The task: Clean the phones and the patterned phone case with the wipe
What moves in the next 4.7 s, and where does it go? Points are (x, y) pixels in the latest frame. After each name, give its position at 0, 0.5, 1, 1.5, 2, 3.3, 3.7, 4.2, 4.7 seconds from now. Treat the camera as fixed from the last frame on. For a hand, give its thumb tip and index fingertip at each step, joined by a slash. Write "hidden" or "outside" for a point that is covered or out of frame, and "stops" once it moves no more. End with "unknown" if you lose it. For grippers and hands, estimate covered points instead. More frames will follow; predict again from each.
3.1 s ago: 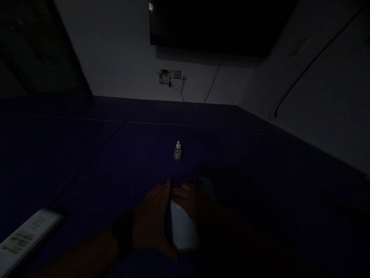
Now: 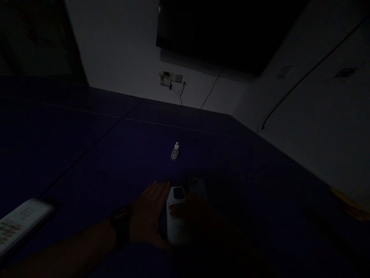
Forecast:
small white wipe: hidden (179, 212) (173, 217) (184, 215) hidden (189, 215) (187, 219) (187, 212) (187, 213)
left hand: (169, 255)/(173, 184) (168, 256)/(173, 185) (170, 255)/(174, 185) (171, 256)/(174, 185) (171, 253)/(175, 185) (172, 250)/(176, 185) (171, 250)/(177, 188) (170, 250)/(177, 187) (170, 246)/(177, 187)

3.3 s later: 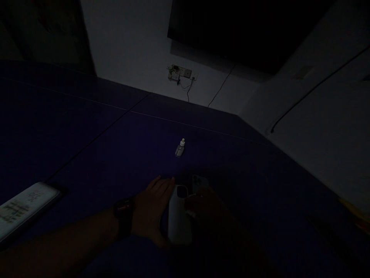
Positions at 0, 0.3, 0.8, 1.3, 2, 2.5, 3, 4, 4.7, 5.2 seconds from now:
small white wipe: (190, 212) (189, 216) (189, 209) (189, 210) (187, 212) (186, 214) (185, 221) (178, 230) (174, 220) (175, 222)
left hand: (172, 245)/(179, 181) (171, 244)/(180, 184) (170, 244)/(181, 184) (170, 241)/(181, 183) (171, 242)/(180, 184) (171, 245)/(180, 184) (170, 247)/(180, 184) (169, 251)/(181, 185) stops

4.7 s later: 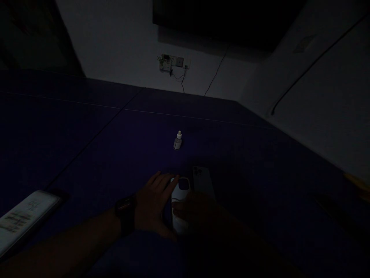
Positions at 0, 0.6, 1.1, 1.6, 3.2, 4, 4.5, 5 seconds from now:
small white wipe: (178, 212) (179, 214) (192, 210) (191, 207) hidden (182, 208) (193, 207) (183, 211)
left hand: (176, 243)/(182, 179) (176, 242)/(182, 179) (176, 242)/(182, 179) (176, 241)/(182, 180) (177, 234)/(182, 179) (177, 235)/(181, 179) (177, 232)/(180, 179) (178, 242)/(182, 178)
right hand: (180, 221)/(174, 215) (183, 216)/(176, 214) (193, 211)/(183, 209) (191, 205)/(186, 206) unknown

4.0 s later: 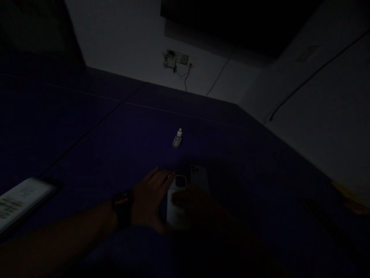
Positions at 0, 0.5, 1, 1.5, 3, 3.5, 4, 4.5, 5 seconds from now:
small white wipe: (178, 205) (189, 205) (178, 208) (178, 210) (175, 202) (175, 214) (183, 206) (175, 189) (176, 188)
left hand: (171, 230)/(179, 176) (172, 228)/(178, 176) (172, 237)/(180, 176) (172, 234)/(179, 175) (170, 235)/(176, 169) stops
right hand: (177, 213)/(172, 200) (182, 209)/(177, 197) (176, 214)/(170, 206) (177, 211)/(171, 211) (177, 211)/(168, 202) (178, 213)/(170, 211) (182, 205)/(173, 202) (177, 190)/(165, 184) unknown

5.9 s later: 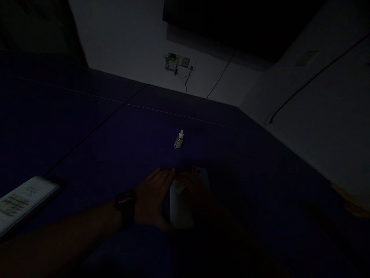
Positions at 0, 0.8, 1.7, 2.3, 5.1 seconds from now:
small white wipe: (179, 188) (175, 181) (180, 183) (180, 190) (182, 195)
right hand: (184, 186)/(171, 179) (180, 188)/(171, 184) (183, 189)/(173, 180) (184, 191)/(173, 182) (186, 199)/(177, 197)

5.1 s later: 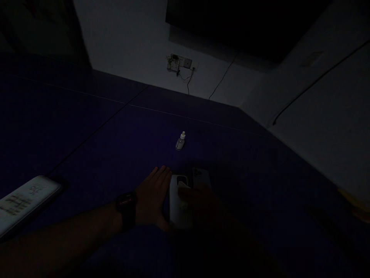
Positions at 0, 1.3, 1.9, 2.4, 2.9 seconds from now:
small white wipe: (183, 197) hidden (187, 187) (184, 198) (178, 197)

